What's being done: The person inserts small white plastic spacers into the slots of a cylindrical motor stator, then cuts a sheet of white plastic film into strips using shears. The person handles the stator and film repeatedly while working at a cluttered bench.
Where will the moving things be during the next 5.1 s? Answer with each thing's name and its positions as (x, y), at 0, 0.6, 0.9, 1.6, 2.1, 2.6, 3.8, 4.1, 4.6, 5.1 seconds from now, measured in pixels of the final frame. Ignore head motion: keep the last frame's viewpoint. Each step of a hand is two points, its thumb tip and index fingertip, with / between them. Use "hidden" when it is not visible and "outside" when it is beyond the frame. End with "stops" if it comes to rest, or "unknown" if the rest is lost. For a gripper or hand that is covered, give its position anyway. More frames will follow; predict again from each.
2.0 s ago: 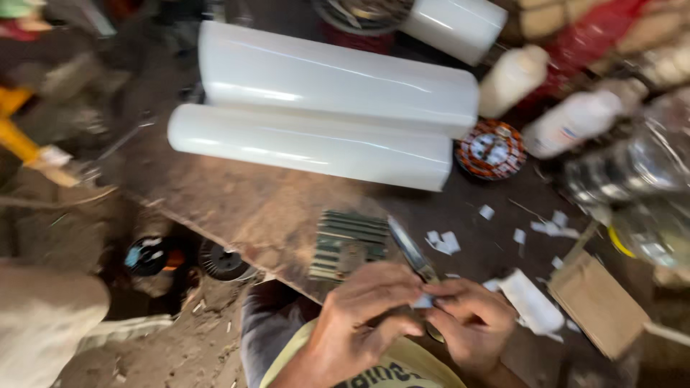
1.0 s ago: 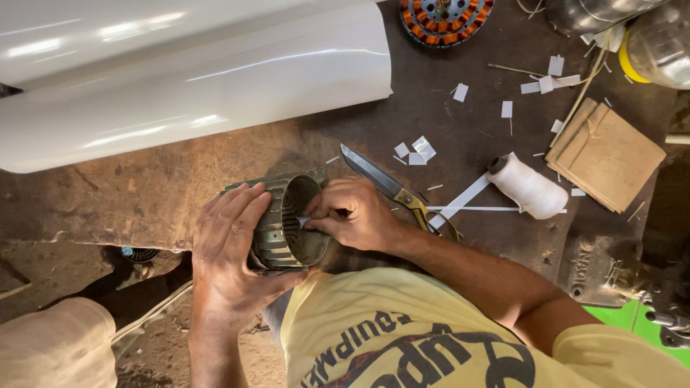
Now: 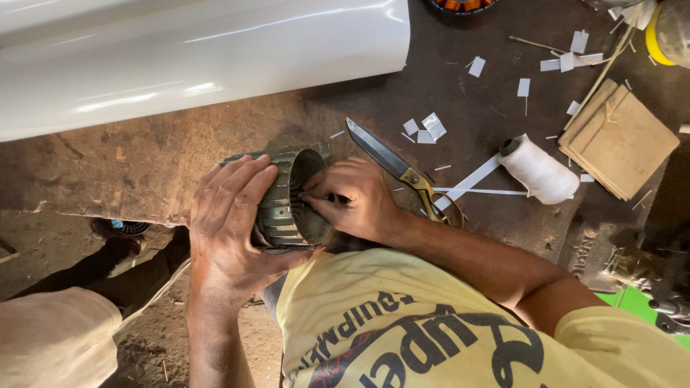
green finned motor stator: (280, 198) (279, 199) (282, 200) (294, 191) (334, 179) (334, 182) (306, 186) (301, 188) (323, 190) (296, 199)
small white plastic spacer: (302, 195) (303, 196) hidden hidden hidden hidden (393, 134) (390, 156) (392, 160) (394, 165)
left hand: (320, 252)/(274, 172) (322, 249)/(269, 173) (319, 244)/(267, 175) (334, 220)/(304, 165) (327, 245)/(247, 179) (332, 251)/(274, 176) (332, 247)/(267, 174) (333, 246)/(272, 174) (332, 241)/(274, 179) (306, 253)/(244, 224)
right hand: (311, 202)/(319, 197) (322, 211)/(317, 199) (311, 207)/(305, 196) (335, 198)/(328, 179) (423, 178)/(425, 159) (474, 167)/(456, 154) (414, 175)/(422, 134) (403, 196)/(408, 141) (364, 208)/(369, 165) (407, 171)/(408, 166)

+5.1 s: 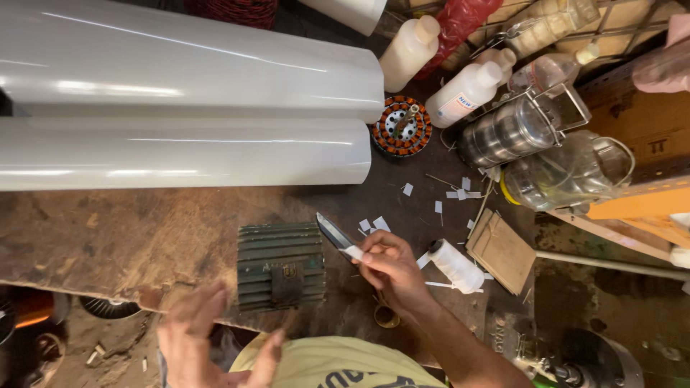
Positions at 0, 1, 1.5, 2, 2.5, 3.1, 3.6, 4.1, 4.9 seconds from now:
small white plastic spacer: (354, 252) (370, 305) (384, 352) (393, 367) (402, 384) (375, 362) (358, 365) (357, 362) (347, 320)
left hand: (282, 320)/(228, 287) (349, 341)/(348, 320) (370, 375)/(371, 351) outside/(386, 358) outside/(380, 377) (368, 376)/(366, 366) (358, 371)/(350, 369) (353, 368)/(352, 363) (334, 341)/(321, 327)
right hand: (364, 258)/(364, 254) (355, 335)/(361, 315) (394, 355)/(390, 345) (414, 368)/(411, 357) (415, 380)/(406, 371) (384, 360)/(380, 356) (368, 365)/(359, 361) (366, 362)/(359, 356) (363, 316)/(368, 308)

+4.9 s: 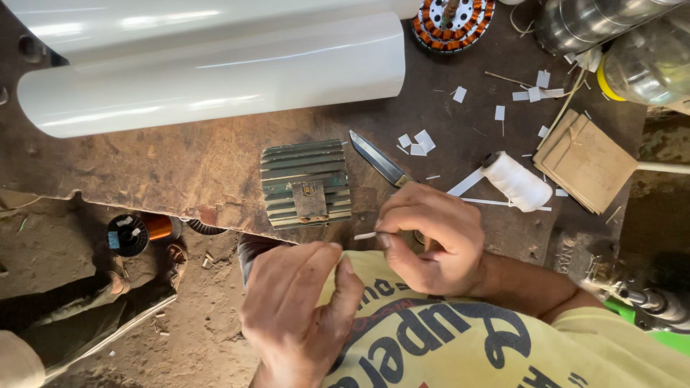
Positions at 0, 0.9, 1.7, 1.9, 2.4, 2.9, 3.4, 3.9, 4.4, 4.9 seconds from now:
small white plastic spacer: (364, 236) hidden (342, 249) (335, 222) (323, 196) (297, 194) (319, 204) (321, 221) (320, 226) (332, 209)
brass-handled shears: (399, 178) (399, 178) (399, 178) (399, 178) (403, 179) (437, 219) (409, 240) (404, 251) (403, 255) (422, 198)
left hand: (349, 255)/(333, 241) (371, 255)/(363, 259) (334, 255)/(329, 249) (325, 222)/(324, 215) (322, 199)/(326, 180) (309, 193)/(309, 173) (329, 215)/(323, 190) (344, 224)/(334, 213) (348, 228)/(339, 226) (322, 206)/(335, 195)
right hand: (382, 232)/(386, 224) (381, 261)/(380, 252) (399, 204)/(396, 198) (432, 224)/(433, 206) (432, 223)/(431, 207) (476, 239)/(461, 235) (489, 244)/(449, 246) (490, 260)/(456, 279) (478, 292)/(460, 283) (435, 232)/(442, 229)

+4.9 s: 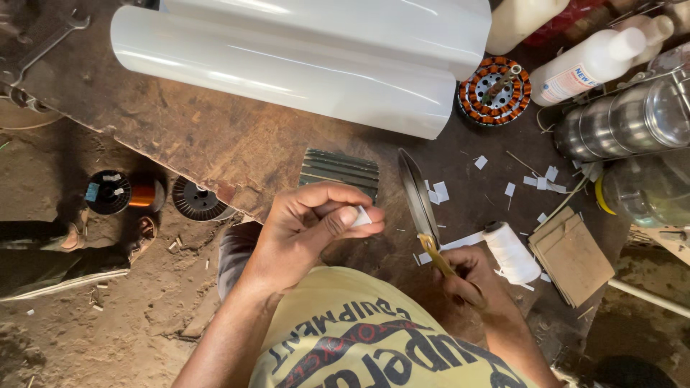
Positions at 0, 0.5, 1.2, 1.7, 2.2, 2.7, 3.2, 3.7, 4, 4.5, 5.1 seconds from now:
green finned motor stator: (340, 180) (340, 180) (340, 180) (340, 180) (349, 189) (329, 186) (330, 183) (329, 184) (328, 180) (325, 178) (336, 182)
small white plastic spacer: (360, 217) (408, 309) (386, 262) (383, 272) (377, 215) (326, 206) (330, 205) (333, 203) (330, 203) (328, 204) hidden
brass-handled shears: (427, 239) (418, 209) stops
left hand: (352, 211)/(368, 204) (404, 298)/(406, 300) (375, 277)/(374, 254) (370, 274)/(371, 271) (348, 252)/(350, 173) (325, 248)/(317, 168) (330, 248)/(326, 165) (331, 242)/(327, 164) (335, 244)/(330, 166) (332, 246)/(328, 164) (354, 213)/(370, 169)
right hand: (431, 275)/(436, 275) (420, 287)/(403, 267) (388, 275)/(398, 264) (385, 285)/(396, 276) (381, 223)/(386, 224) (330, 213)/(339, 211) (329, 205)/(341, 207) (344, 221)/(345, 211) (339, 219)/(340, 207) (335, 212)/(341, 199) (358, 219)/(362, 210)

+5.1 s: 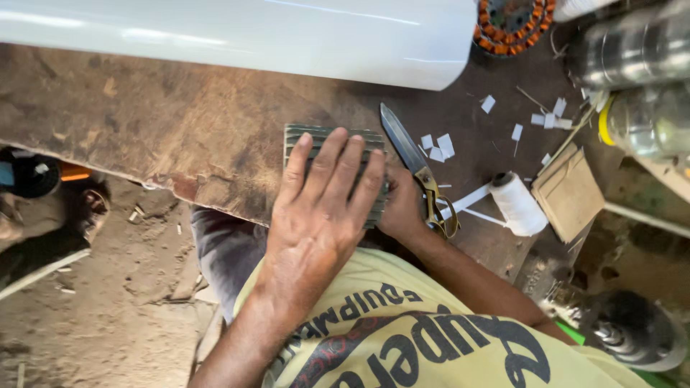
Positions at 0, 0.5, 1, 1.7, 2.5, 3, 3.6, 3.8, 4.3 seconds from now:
green finned motor stator: (336, 172) (365, 168) (374, 171) (387, 172) (376, 173) (297, 179) stops
left hand: (354, 193)/(375, 145) (344, 238)/(285, 157) (353, 242)/(304, 160) (352, 243)/(315, 164) (342, 238)/(298, 164) (288, 238)/(251, 192) (264, 240)/(229, 196) (262, 242)/(225, 198) (263, 240)/(230, 193)
right hand: (352, 189)/(355, 178) (391, 170)/(388, 150) (407, 176)/(402, 155) (415, 167)/(409, 152) (413, 194)/(418, 166) (352, 200)/(350, 167) (332, 211)/(339, 159) (340, 211)/(341, 160) (329, 197)/(339, 153)

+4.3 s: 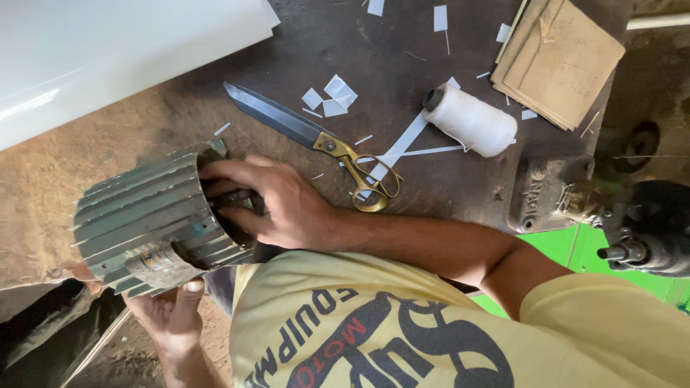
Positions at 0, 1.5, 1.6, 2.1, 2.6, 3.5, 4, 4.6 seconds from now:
green finned motor stator: (164, 221) (132, 259) (112, 264) (136, 218) (113, 224) hidden hidden hidden
curled white plastic film sheet: (119, 50) (119, 50) (119, 50) outside outside outside outside outside
left hand: (196, 277)/(144, 247) (201, 252)/(91, 240) (143, 272)/(52, 254) (147, 246)/(95, 235) (48, 308)/(10, 254) outside (188, 379)/outside (158, 377)/(112, 376)
right hand: (228, 217)/(205, 169) (317, 154)/(319, 148) (315, 155)/(308, 143) (241, 23)/outside (223, 223)/(180, 223) (224, 333)/(199, 347) (224, 300)/(222, 284) (220, 301)/(207, 302)

